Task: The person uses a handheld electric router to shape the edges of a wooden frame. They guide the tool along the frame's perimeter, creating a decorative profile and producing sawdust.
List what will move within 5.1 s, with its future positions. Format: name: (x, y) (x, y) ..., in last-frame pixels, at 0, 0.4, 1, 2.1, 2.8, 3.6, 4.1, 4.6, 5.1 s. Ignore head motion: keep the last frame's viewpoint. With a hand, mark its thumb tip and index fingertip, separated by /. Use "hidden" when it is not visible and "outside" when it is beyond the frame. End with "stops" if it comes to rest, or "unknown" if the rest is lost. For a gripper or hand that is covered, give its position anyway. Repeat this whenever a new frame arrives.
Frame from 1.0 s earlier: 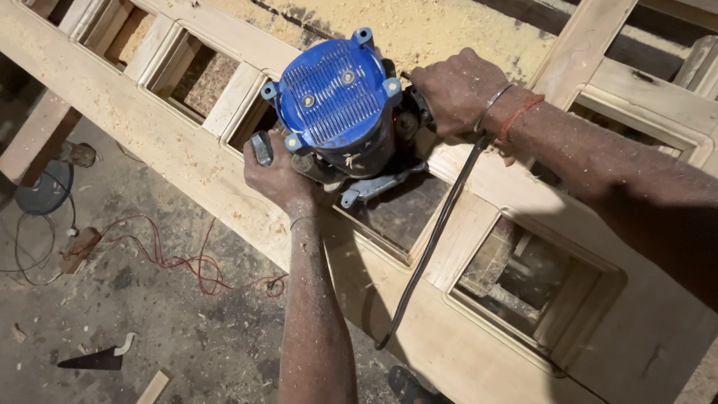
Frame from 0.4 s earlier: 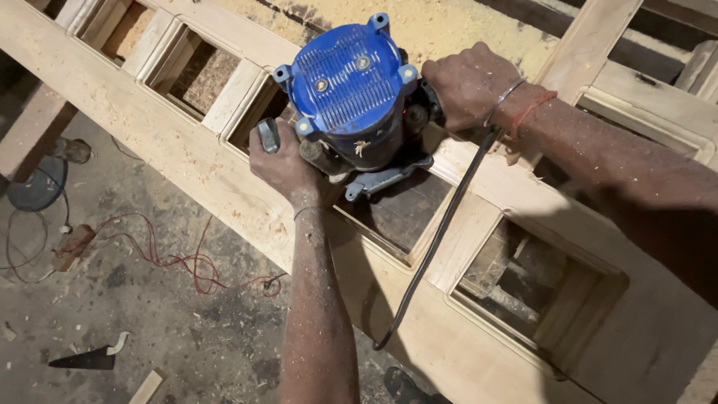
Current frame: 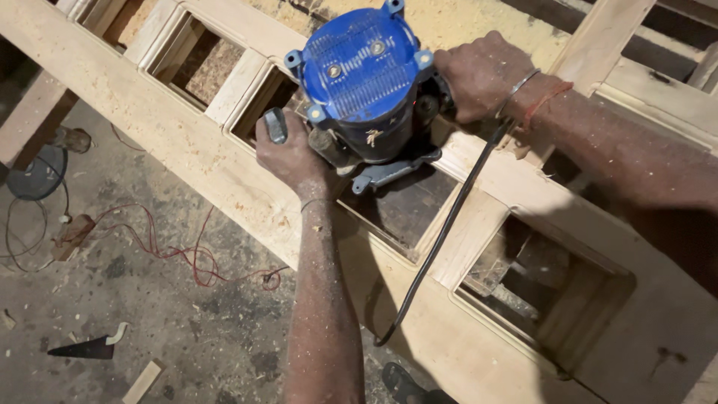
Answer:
blue and black electric router: (366, 97) (385, 88) (334, 131) (329, 134) (358, 96) (364, 99) (363, 96) (366, 91) (385, 90)
left hand: (288, 106)/(291, 117) (302, 102)/(302, 112) (269, 143)/(273, 147) (264, 153)/(260, 151) (284, 109)/(288, 122) (296, 107)/(291, 119) (295, 104)/(285, 114) (292, 102)/(291, 113) (301, 102)/(300, 114)
right hand: (443, 107)/(447, 72) (462, 97)/(471, 76) (421, 127)/(432, 109) (438, 115)/(428, 106) (439, 99)/(442, 70) (455, 103)/(453, 74) (457, 105)/(452, 73) (449, 99)/(447, 67) (463, 104)/(464, 78)

